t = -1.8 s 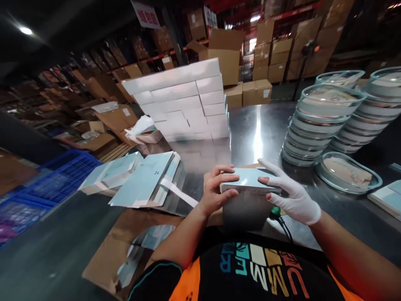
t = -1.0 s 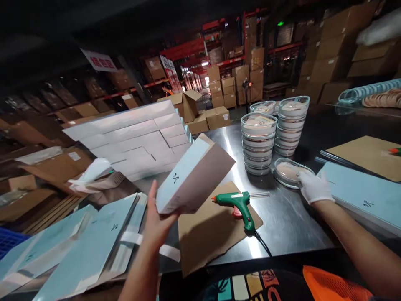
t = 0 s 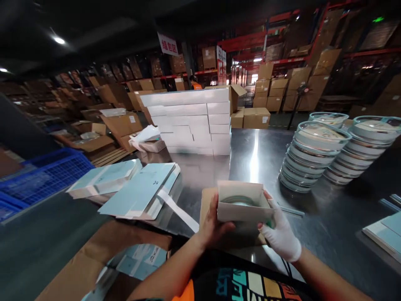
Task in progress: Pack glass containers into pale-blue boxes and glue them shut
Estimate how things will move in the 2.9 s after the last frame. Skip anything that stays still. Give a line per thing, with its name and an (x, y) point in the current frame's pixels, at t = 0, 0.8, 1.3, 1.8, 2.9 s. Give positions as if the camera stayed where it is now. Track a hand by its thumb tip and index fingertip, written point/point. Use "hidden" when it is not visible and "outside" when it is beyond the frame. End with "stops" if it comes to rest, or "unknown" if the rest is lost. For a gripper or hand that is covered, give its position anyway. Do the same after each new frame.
green hot glue gun: (269, 224) (262, 206) hidden hidden (302, 219)
pale-blue box: (242, 209) (225, 212) (240, 213) (237, 206) (232, 209)
left hand: (233, 226)/(223, 196) (216, 204)/(212, 195) (234, 205)/(227, 195) (233, 204)/(225, 194) (233, 216)/(233, 208)
right hand: (259, 219)/(259, 192) (265, 220)/(269, 206) unknown

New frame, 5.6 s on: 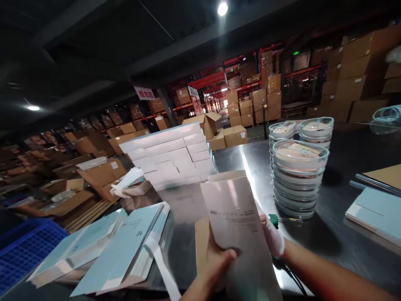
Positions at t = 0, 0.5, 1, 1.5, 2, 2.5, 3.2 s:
green hot glue gun: (274, 222) (274, 222) (274, 222) (262, 222) (263, 214) (264, 202) (269, 248)
pale-blue box: (237, 230) (230, 235) (220, 236) (210, 239) (222, 231) (224, 229) (237, 231)
left hand: (227, 242)/(217, 213) (216, 235)/(201, 208) (212, 253)/(198, 228) (185, 233)/(185, 220) (214, 225)/(207, 212) (218, 225)/(211, 214) (227, 229)/(221, 216)

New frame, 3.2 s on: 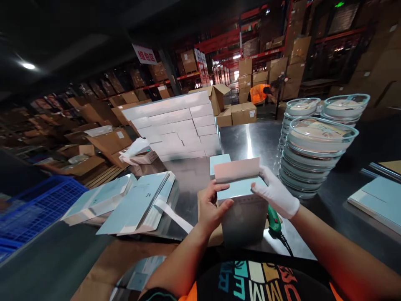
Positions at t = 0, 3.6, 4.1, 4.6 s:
green hot glue gun: (274, 221) hidden (267, 187) (258, 207)
pale-blue box: (242, 203) (224, 204) (227, 205) (227, 206)
left hand: (234, 201)/(228, 189) (218, 202)/(213, 193) (221, 202)/(215, 193) (215, 200)/(215, 191)

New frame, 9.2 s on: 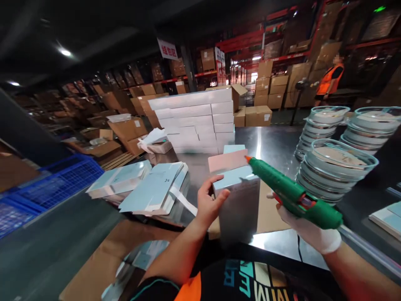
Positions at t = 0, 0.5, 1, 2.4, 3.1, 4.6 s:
pale-blue box: (237, 199) (240, 196) (241, 206) (216, 153) (234, 178) (236, 205)
left hand: (229, 188)/(223, 177) (238, 193)/(229, 180) (230, 186)/(226, 177) (199, 163)/(177, 153) (224, 195)/(211, 181) (227, 212)/(221, 195)

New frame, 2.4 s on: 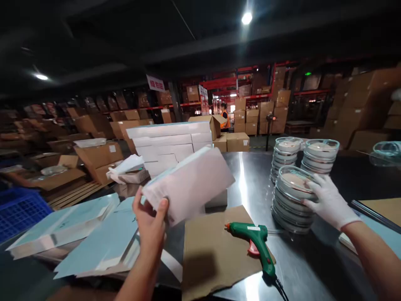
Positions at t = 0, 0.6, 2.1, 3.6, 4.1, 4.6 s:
green hot glue gun: (253, 237) (253, 237) (253, 237) hidden (252, 222) (263, 235)
pale-blue box: (190, 184) (212, 208) (212, 242) (220, 243) (212, 241) (220, 241)
left hand: (170, 198)/(147, 187) (200, 232)/(186, 215) (202, 254)/(197, 232) (215, 239)/(207, 227) (202, 234)/(198, 225) (207, 235)/(206, 226)

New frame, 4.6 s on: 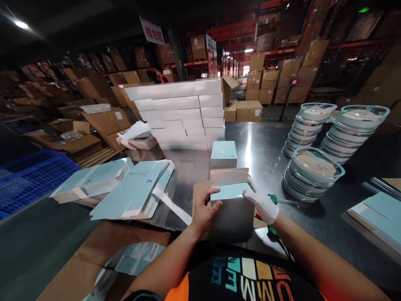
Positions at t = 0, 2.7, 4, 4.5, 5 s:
green hot glue gun: (273, 203) (273, 203) (304, 189) (260, 194) hidden
pale-blue box: (232, 207) (225, 140) stops
pale-blue box: hidden (228, 198) (228, 199) (234, 202) (231, 208)
left hand: (220, 200)/(218, 192) (220, 209)/(207, 182) (217, 194)/(209, 179) (233, 203)/(222, 186) (217, 196)/(212, 181)
right hand: (240, 189)/(236, 177) (247, 181)/(248, 170) (282, 204)/(281, 192) (251, 207)/(258, 213) unknown

